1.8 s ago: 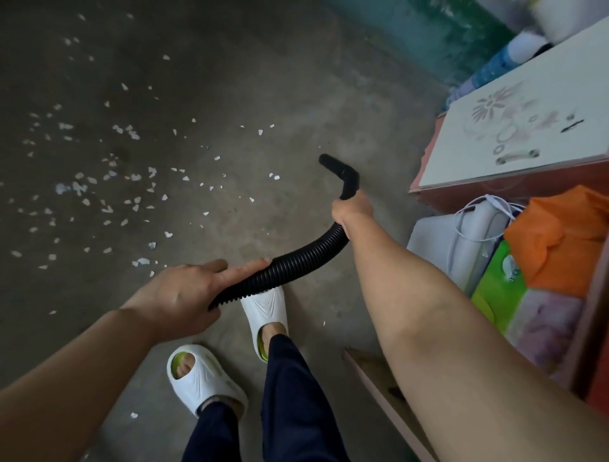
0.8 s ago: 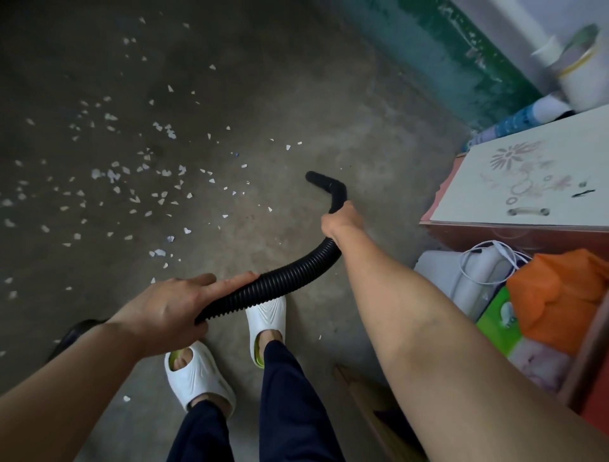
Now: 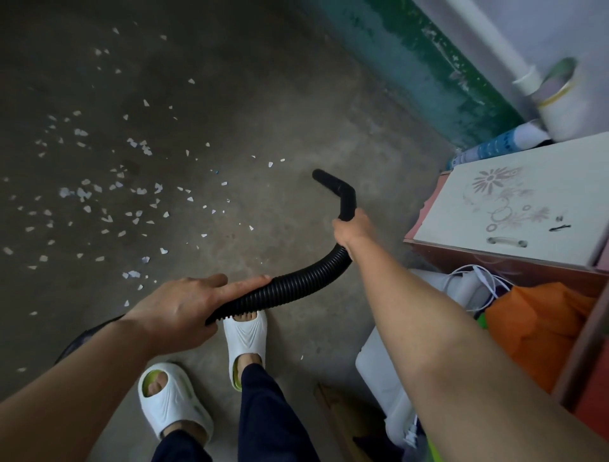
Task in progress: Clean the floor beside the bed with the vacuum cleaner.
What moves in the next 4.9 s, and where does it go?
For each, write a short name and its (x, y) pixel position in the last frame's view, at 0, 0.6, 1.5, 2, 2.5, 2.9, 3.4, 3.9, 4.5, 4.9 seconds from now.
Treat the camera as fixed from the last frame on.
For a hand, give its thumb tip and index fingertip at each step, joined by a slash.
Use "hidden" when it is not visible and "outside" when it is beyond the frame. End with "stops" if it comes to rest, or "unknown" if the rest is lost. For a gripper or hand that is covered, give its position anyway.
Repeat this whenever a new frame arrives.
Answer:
black ribbed vacuum hose with nozzle: (288, 287) (254, 276) (209, 357) (181, 420) (224, 437) outside outside outside outside (171, 432)
left hand: (215, 310)/(258, 262) (175, 318)/(208, 258) (110, 407)/(156, 381) outside outside/(197, 458) outside outside outside outside outside/(150, 443)
right hand: (338, 223)/(347, 215) (289, 200)/(298, 192) (273, 279)/(287, 279) (272, 318)/(281, 327) (300, 348)/(309, 347) (287, 433)/(299, 427) outside outside/(276, 445) (223, 386)/(244, 369) (237, 353)/(260, 339)

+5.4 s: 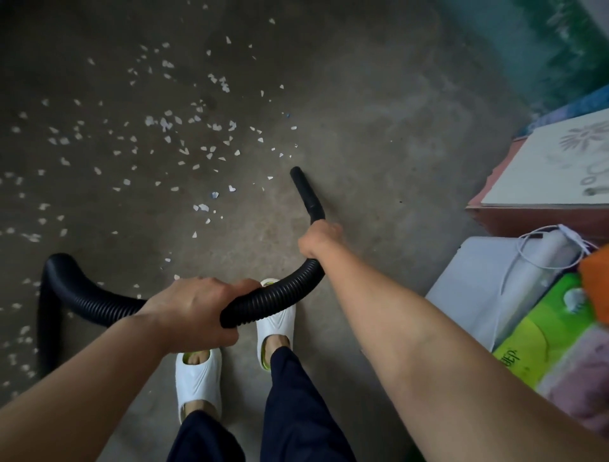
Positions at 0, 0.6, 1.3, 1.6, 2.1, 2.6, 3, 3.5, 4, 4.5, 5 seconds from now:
black ribbed vacuum hose with nozzle: (265, 301) (265, 281) (262, 262) (276, 248) (292, 249) (245, 216) (235, 194) (271, 134) (255, 95) (268, 70) (247, 33)
left hand: (228, 325)/(261, 287) (231, 308)/(257, 270) (232, 285)/(255, 248) (245, 272)/(265, 237) (264, 269)/(280, 240) (194, 238)/(223, 203) (188, 201)/(215, 168) (234, 121)/(253, 94) (226, 84)/(241, 53) (244, 57)/(248, 18) (215, 21)/outside
right hand: (310, 241)/(324, 231) (304, 215)/(320, 203) (298, 199)/(312, 177) (319, 191)/(331, 181) (332, 193)/(348, 180) (302, 155)/(319, 139) (282, 141)/(297, 134) (312, 91)/(324, 82) (282, 48)/(290, 37) (305, 23)/(317, 16) outside

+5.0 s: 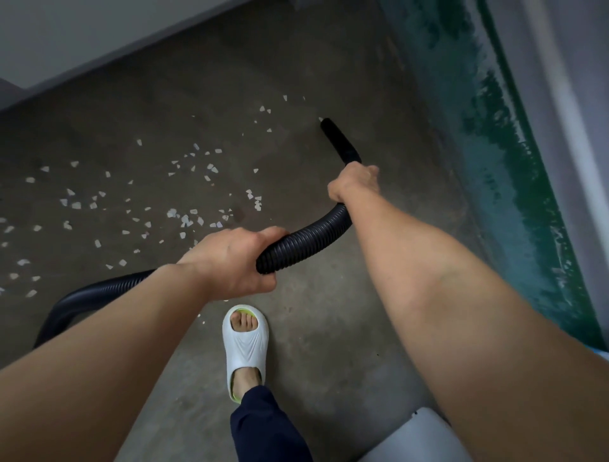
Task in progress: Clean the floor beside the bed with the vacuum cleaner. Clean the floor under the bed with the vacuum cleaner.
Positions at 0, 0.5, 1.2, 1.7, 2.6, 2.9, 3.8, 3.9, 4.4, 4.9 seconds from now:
black ribbed vacuum hose with nozzle: (296, 246) (270, 244) (266, 262) (241, 291) (136, 351) (102, 366) (44, 380) (29, 389) outside outside
left hand: (270, 272)/(288, 235) (243, 270)/(256, 233) (230, 289)/(252, 248) (208, 333)/(215, 293) (70, 406)/(66, 384) (24, 427)/(11, 406) outside outside outside outside
right hand: (340, 188)/(355, 176) (306, 179)/(316, 164) (304, 195)/(313, 178) (278, 210)/(286, 188) (195, 252)/(211, 225) (172, 263)/(193, 237) (100, 265)/(115, 230) (79, 269)/(91, 233) (48, 289)/(67, 258) (16, 282)/(35, 248)

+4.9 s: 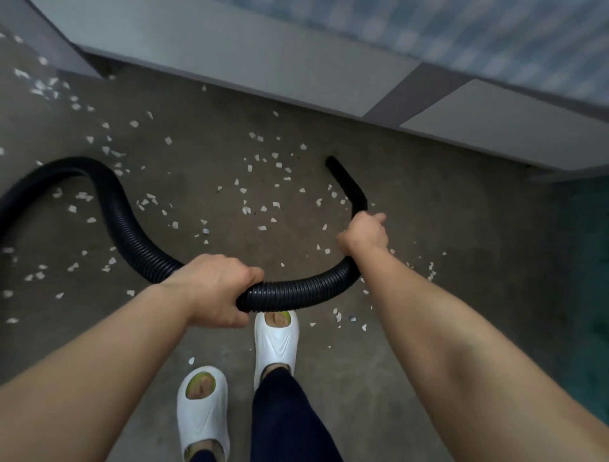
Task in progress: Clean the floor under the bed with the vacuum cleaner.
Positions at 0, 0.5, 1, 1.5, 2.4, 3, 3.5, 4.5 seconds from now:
black ribbed vacuum hose with nozzle: (285, 294) (240, 278) (178, 263) (90, 248) (59, 302) (149, 331) (195, 321) (200, 313)
left hand: (246, 314)/(245, 290) (190, 303)/(187, 279) (121, 288)/(117, 266) (15, 279)/outside outside (57, 356)/(57, 332) (136, 347)/(141, 320) (147, 338)/(153, 314)
right hand: (347, 236)/(367, 222) (308, 208)/(327, 189) (256, 198)/(276, 177) (170, 167)/(191, 140) (151, 206)/(165, 173) (247, 261)/(270, 245) (282, 258)/(306, 240) (283, 248)/(305, 226)

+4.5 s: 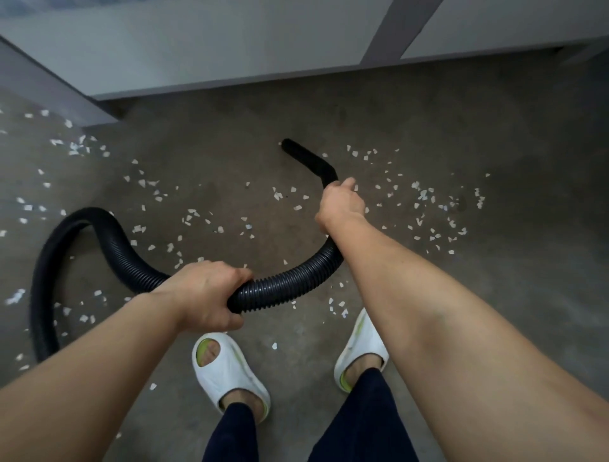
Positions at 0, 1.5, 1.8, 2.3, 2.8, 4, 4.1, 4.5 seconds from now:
black ribbed vacuum hose with nozzle: (276, 289) (352, 283) (375, 278) (350, 281) (384, 305) (516, 279) (519, 283) (521, 313)
left hand: (241, 316)/(239, 295) (326, 302)/(327, 279) (351, 296)/(350, 274) (325, 303)/(324, 280) (354, 318)/(355, 296) (518, 296)/(516, 274) (523, 300)/(520, 278) (521, 322)/(516, 304)
right hand: (328, 213)/(342, 186) (412, 222)/(420, 210) (435, 223)/(450, 209) (402, 210)/(415, 192) (449, 258)/(459, 247) (555, 235)/(565, 227) (557, 240)/(566, 231) (551, 268)/(558, 247)

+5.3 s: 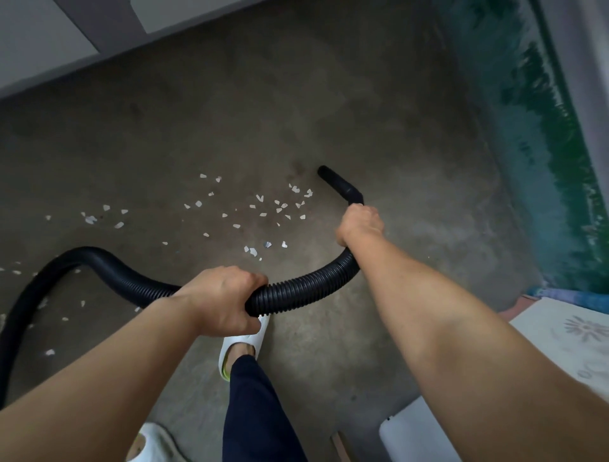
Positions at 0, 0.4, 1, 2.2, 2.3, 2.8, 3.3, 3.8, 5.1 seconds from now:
black ribbed vacuum hose with nozzle: (293, 292) (271, 343) (221, 430) (255, 378) (256, 376) (241, 396) (225, 441) outside outside
left hand: (254, 319)/(250, 303) (227, 380)/(228, 357) outside (219, 416)/(216, 398) (220, 416)/(218, 399) (167, 413)/(183, 398) (153, 451)/(164, 443) outside outside
right hand: (349, 229)/(360, 210) (333, 278)/(340, 259) (301, 329)/(312, 319) (298, 280)/(302, 276) (299, 279)/(303, 274) (313, 305)/(315, 298) (311, 344)/(315, 341) (270, 378)/(274, 378) (219, 397)/(225, 387)

